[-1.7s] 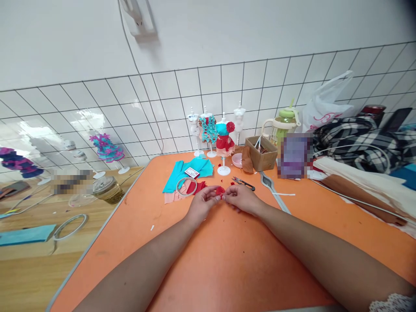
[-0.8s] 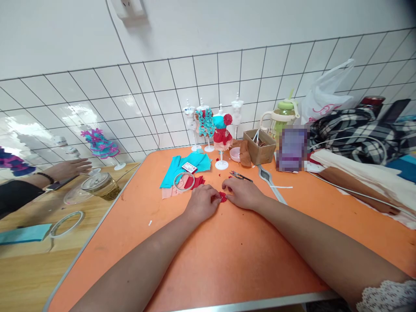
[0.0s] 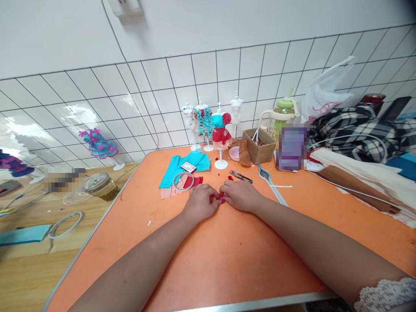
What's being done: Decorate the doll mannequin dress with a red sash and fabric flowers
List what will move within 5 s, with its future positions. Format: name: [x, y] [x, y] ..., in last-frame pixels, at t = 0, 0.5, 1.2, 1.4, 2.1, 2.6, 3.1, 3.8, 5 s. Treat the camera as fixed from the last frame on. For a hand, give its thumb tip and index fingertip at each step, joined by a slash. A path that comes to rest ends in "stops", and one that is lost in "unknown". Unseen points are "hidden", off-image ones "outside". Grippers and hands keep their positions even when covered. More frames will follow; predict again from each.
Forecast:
small red fabric flower: [220, 198] [221, 199] [221, 200] [221, 201] [223, 185] [212, 184] [213, 184] [215, 190] [215, 191]
left hand: [220, 200]/[219, 200] [216, 199]/[219, 200] [217, 199]/[218, 199] [216, 199]/[218, 200] [217, 189]/[217, 180] [212, 185]/[210, 184] [213, 186]/[210, 176] [216, 187]/[216, 185] [222, 194]/[215, 180]
right hand: [223, 197]/[224, 195] [225, 196]/[224, 198] [222, 197]/[221, 198] [222, 198]/[221, 200] [223, 186]/[221, 187] [221, 184]/[217, 183] [214, 186]/[215, 190] [217, 188]/[217, 188] [219, 189]/[220, 191]

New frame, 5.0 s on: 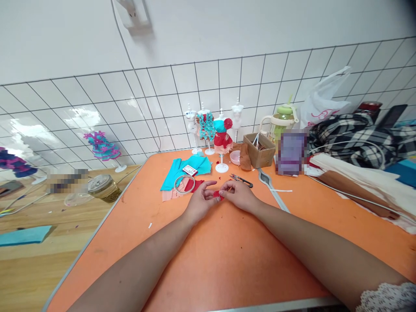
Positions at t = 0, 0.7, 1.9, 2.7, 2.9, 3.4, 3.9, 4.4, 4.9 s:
small red fabric flower: [216, 194] [218, 192] [222, 199] [222, 201] [222, 201] [223, 200] [224, 200] [220, 194] [217, 189]
left hand: [223, 197]/[216, 183] [220, 195]/[215, 182] [216, 197]/[217, 195] [218, 200]/[219, 200] [217, 200]/[220, 200] [216, 193]/[219, 190] [221, 195]/[219, 191] [217, 192]/[218, 194] [218, 192]/[216, 194]

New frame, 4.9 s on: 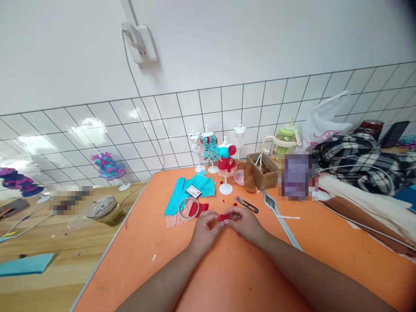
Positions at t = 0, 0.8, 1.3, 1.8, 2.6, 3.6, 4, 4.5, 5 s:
small red fabric flower: [224, 218] [230, 156] [229, 158] [230, 160] [232, 161] [234, 165] stops
left hand: [225, 221]/[223, 222] [226, 186]/[222, 179] [226, 185]/[230, 186] [227, 186]/[231, 187] [228, 188]/[233, 188] [228, 189]/[232, 187] [228, 189]/[232, 188] [229, 189]/[230, 187] [195, 202]/[198, 198]
right hand: [224, 221]/[224, 217] [229, 156]/[234, 155] [231, 156]/[241, 160] [232, 157]/[240, 162] [231, 161]/[232, 155] [241, 163]/[245, 158] [239, 159]/[239, 155] [251, 174]/[251, 169] [219, 218]/[210, 211]

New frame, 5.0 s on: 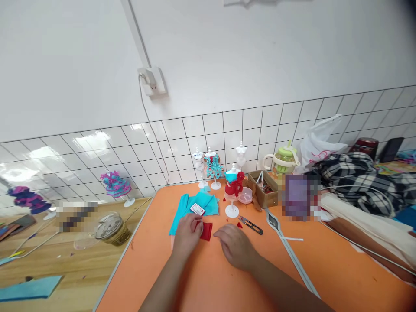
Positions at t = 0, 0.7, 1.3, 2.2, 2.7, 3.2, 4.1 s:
red fabric piece: [206, 231] [219, 242] [220, 248] [214, 248] stops
left hand: [201, 222]/[203, 219] [192, 230]/[194, 232] [228, 258]/[229, 241] [210, 247]/[214, 247] [213, 250]/[216, 249] [212, 251]/[217, 250] [212, 245]/[214, 245]
right hand: [225, 240]/[215, 233] [228, 246]/[225, 247] [222, 251]/[227, 249] [246, 202]/[240, 203] [239, 195]/[238, 201] [236, 198]/[238, 200] [236, 203]/[236, 205]

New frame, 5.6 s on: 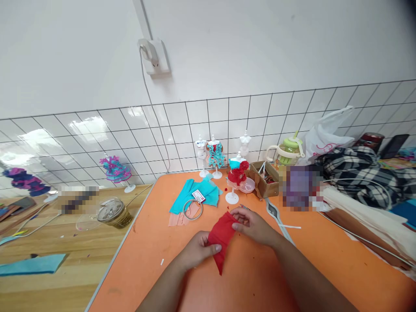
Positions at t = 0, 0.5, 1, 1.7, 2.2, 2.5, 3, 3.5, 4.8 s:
red fabric piece: [222, 237] [208, 242] [209, 237] [211, 238] [214, 236] [216, 240] [217, 233] [217, 235] [218, 237]
black thread snips: hidden [255, 209] [247, 215] [231, 230] [227, 234] stops
left hand: [222, 246]/[224, 247] [212, 227]/[213, 228] [213, 229]/[213, 226] [216, 231]/[216, 224] [221, 235]/[219, 228] [223, 236]/[221, 228] [219, 229]/[222, 226] [219, 229]/[221, 225] [223, 235]/[216, 215]
right hand: [235, 223]/[233, 220] [262, 216]/[257, 212] [251, 215]/[244, 213] [233, 234]/[228, 237] [230, 225]/[235, 246] [229, 225]/[235, 245] stops

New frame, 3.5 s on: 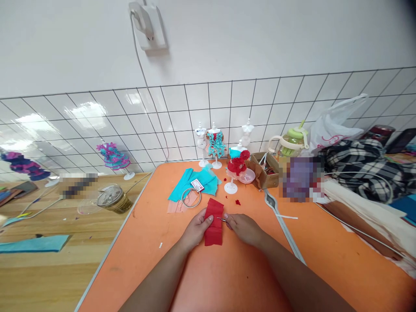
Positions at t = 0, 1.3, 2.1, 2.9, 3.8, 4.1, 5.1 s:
red fabric piece: [214, 223] [215, 224] [212, 233] [213, 228] [211, 227] [211, 227] [220, 226]
black thread snips: [224, 220] [223, 222] [224, 226] [226, 216] [234, 213] [235, 212] [245, 230]
left hand: [216, 217]/[218, 213] [219, 222]/[213, 203] [217, 230]/[219, 217] [211, 219]/[211, 220] [212, 216]/[210, 220] [213, 217]/[211, 221] [219, 231]/[222, 223]
right hand: [225, 214]/[230, 231] [224, 216]/[230, 232] [225, 218]/[231, 236] [227, 213]/[227, 225] [229, 212]/[224, 200] [229, 211]/[223, 210] [228, 209]/[227, 204]

